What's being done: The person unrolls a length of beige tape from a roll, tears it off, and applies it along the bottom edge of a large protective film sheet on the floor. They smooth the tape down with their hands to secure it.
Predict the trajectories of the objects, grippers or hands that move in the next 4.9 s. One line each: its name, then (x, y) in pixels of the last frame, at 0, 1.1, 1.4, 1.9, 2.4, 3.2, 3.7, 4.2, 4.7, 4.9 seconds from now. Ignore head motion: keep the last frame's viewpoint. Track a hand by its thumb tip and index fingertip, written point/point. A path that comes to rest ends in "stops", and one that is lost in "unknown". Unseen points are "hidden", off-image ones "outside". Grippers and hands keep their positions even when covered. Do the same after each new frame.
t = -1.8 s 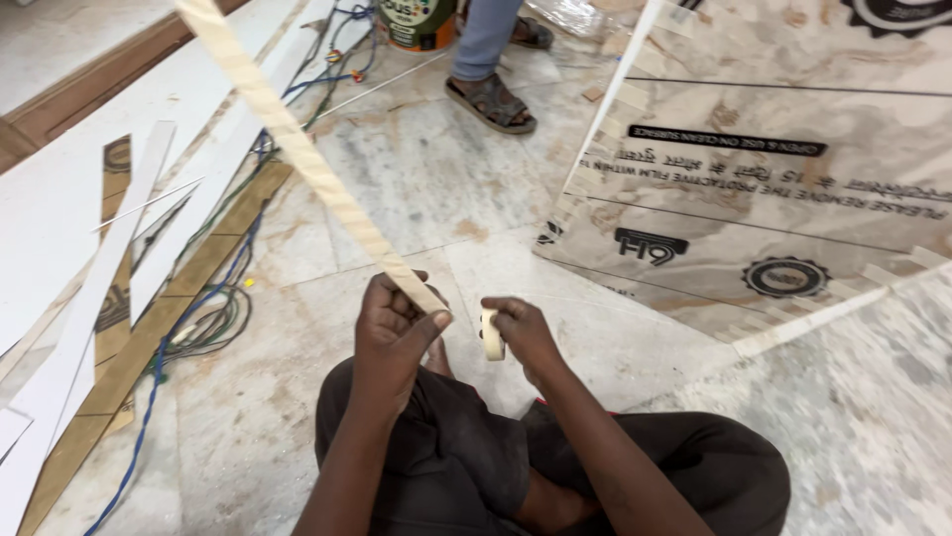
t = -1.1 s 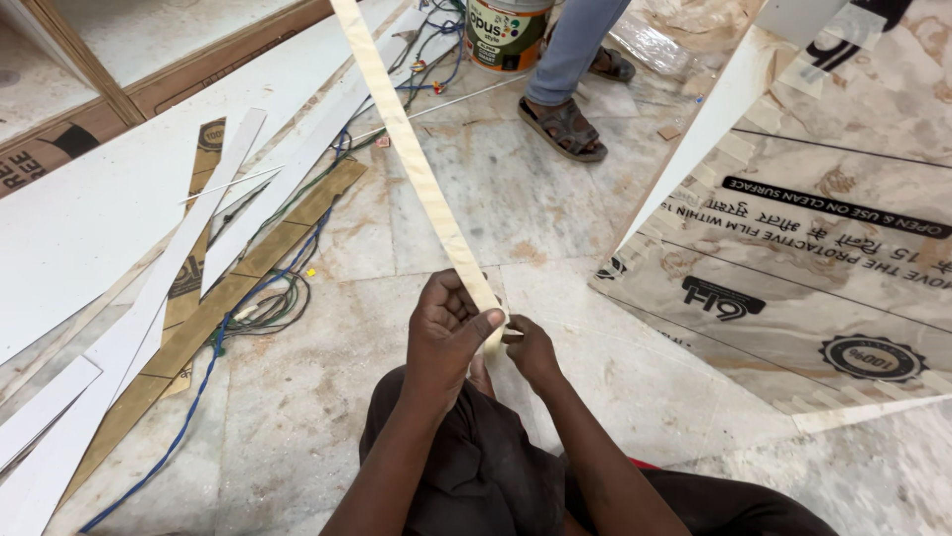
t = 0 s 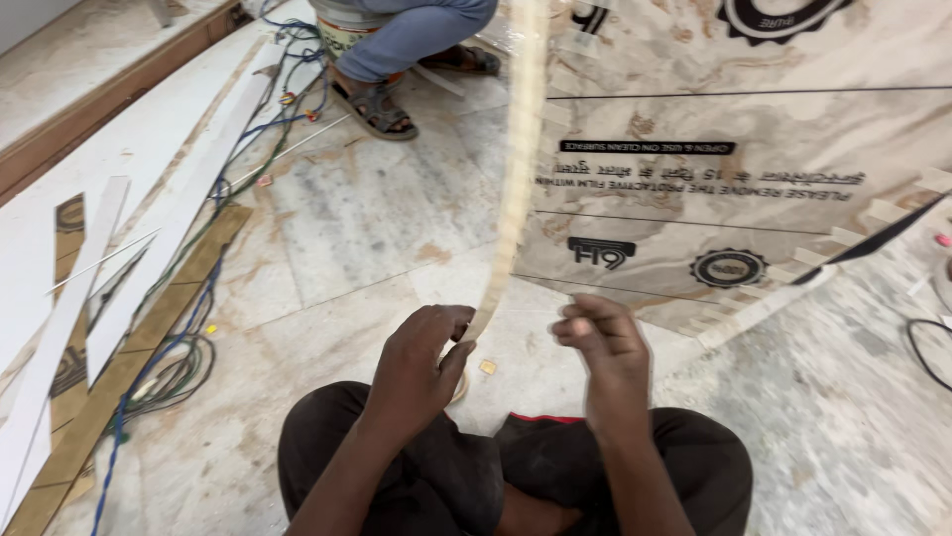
long strip of beige tape: (522, 149) (684, 348) (639, 323) (613, 325) (590, 328) (593, 303) stops
left hand: (471, 347)/(472, 320) (506, 303)/(514, 302) (524, 291)/(532, 289) (515, 296)/(522, 290) (497, 282)/(498, 271) (509, 278)/(502, 270) stops
right hand: (580, 323)/(577, 304) (778, 402)/(803, 397) (758, 381)/(765, 371) (720, 359)/(727, 351) (702, 355)/(704, 353) (699, 340)/(703, 339) (694, 337)/(709, 339) (695, 340)/(710, 345) (692, 340)/(717, 336) (692, 340)/(715, 334)

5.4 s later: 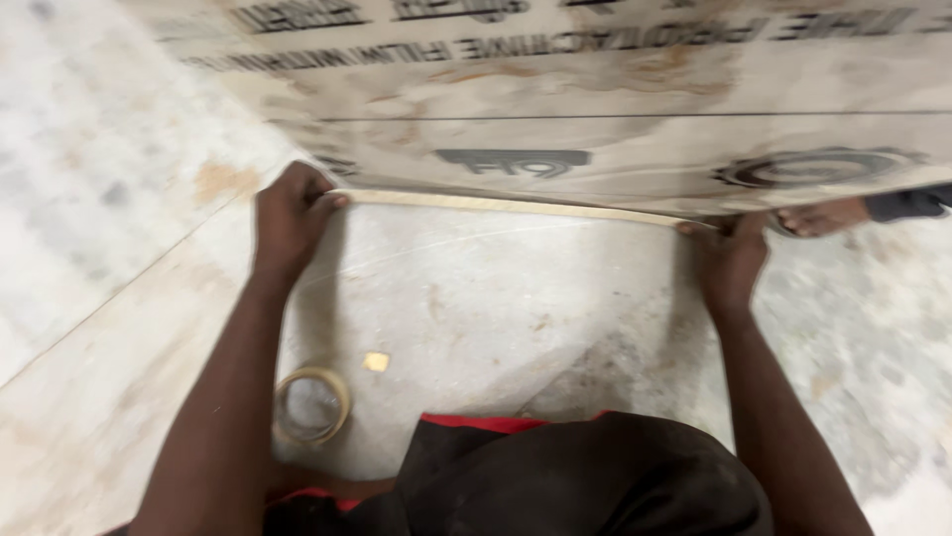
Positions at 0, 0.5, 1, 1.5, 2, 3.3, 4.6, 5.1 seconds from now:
right hand: (688, 223)/(734, 213) (687, 219)/(731, 208) (690, 211)/(732, 194) (689, 216)/(727, 203) (684, 217)/(716, 203) (684, 219)/(731, 200) (688, 216)/(727, 208) (683, 216)/(721, 219)

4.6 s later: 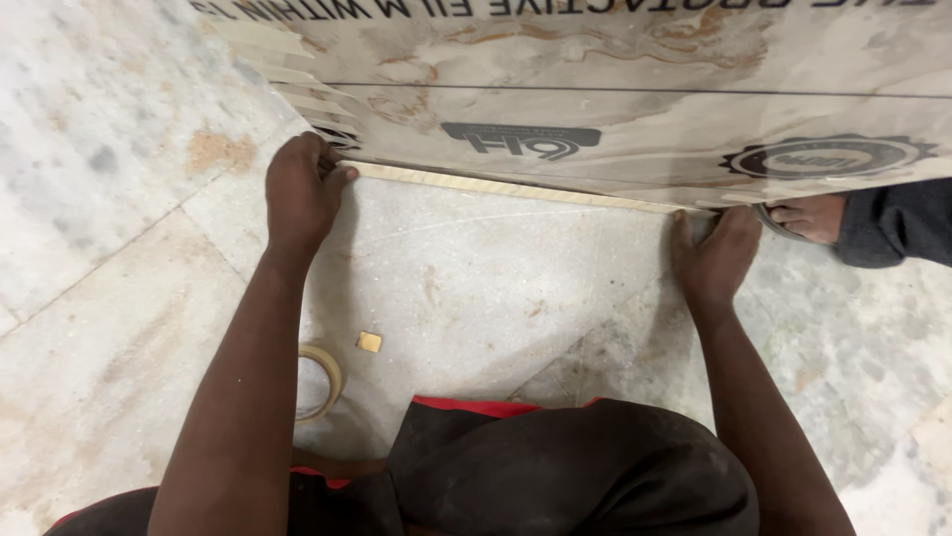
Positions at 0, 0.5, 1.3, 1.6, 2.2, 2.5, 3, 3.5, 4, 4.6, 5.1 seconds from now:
right hand: (680, 217)/(718, 211) (675, 216)/(712, 221) (691, 217)/(731, 205) (679, 214)/(720, 196) (682, 221)/(709, 206) (682, 218)/(736, 213) (670, 203)/(682, 203) (677, 208)/(673, 193) (630, 212)/(631, 206) (615, 210)/(619, 194) (585, 208)/(578, 186)

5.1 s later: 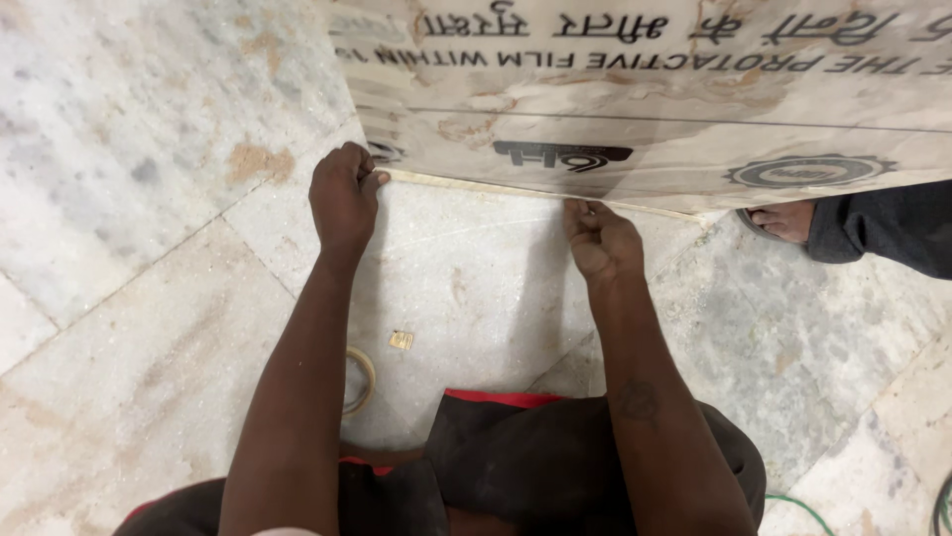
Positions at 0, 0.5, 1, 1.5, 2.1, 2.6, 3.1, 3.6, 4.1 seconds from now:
left hand: (384, 175)/(364, 172) (385, 176)/(365, 172) (386, 193)/(369, 179) (383, 181)/(368, 175) (382, 177)/(368, 176) (380, 178)/(362, 175) (391, 216)/(379, 211) (387, 229)/(382, 218) (383, 184)/(376, 183)
right hand: (587, 213)/(579, 194) (581, 202)/(571, 201) (565, 194)/(558, 198) (556, 200)/(558, 203) (557, 202)/(551, 194) (565, 205)/(554, 202) (570, 197)/(558, 199) (562, 195)/(556, 203) (570, 201)/(559, 199)

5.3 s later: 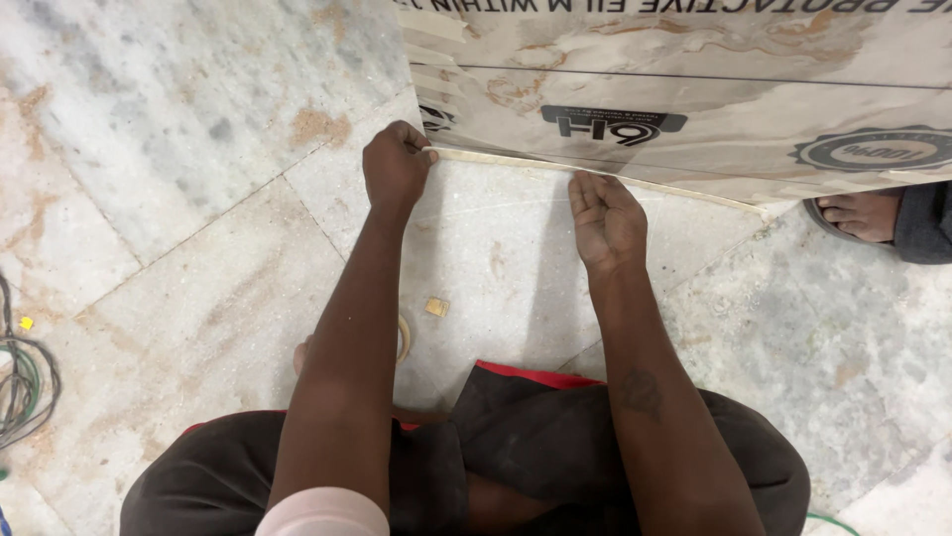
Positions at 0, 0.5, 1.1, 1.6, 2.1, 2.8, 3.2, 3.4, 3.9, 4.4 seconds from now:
left hand: (436, 157)/(424, 150) (432, 150)/(419, 144) (434, 152)/(420, 147) (435, 152)/(420, 147) (434, 151)/(422, 145) (432, 149)/(420, 141) (424, 148)/(427, 137) (427, 152)/(427, 140) (405, 153)/(398, 142) (423, 141)/(418, 140)
right hand: (601, 181)/(597, 173) (601, 194)/(602, 182) (555, 184)/(547, 178) (551, 177)/(549, 163) (502, 180)/(502, 169) (491, 184)/(489, 175) (474, 176)/(470, 157) (473, 173)/(473, 150) (475, 170)/(470, 144) (485, 173)/(476, 173)

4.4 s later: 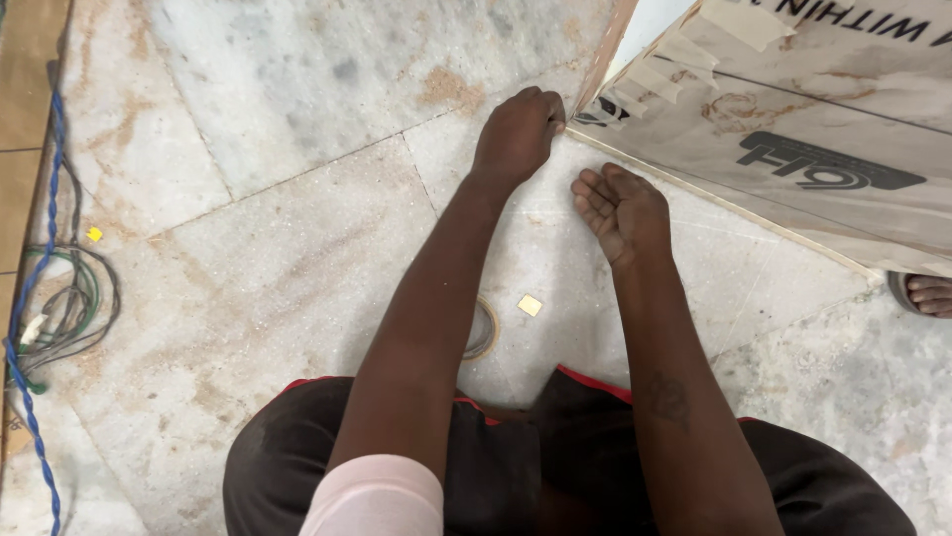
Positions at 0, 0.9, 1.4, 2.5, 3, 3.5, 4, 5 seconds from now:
long strip of beige tape: (711, 195) (717, 196) (747, 216) (772, 199) stops
left hand: (559, 124)/(554, 122) (560, 124)/(566, 114) (556, 258)/(558, 235) (823, 236)/(813, 227) (801, 233)/(792, 228) (829, 243)/(795, 234) (831, 271)/(857, 257) (817, 283)/(842, 257)
right hand: (615, 172)/(600, 169) (604, 149)/(595, 148) (613, 294)/(621, 286) (863, 279)/(858, 256) (875, 286)/(862, 281) (866, 272)/(881, 278) (873, 268)/(910, 255) (864, 267)/(889, 265)

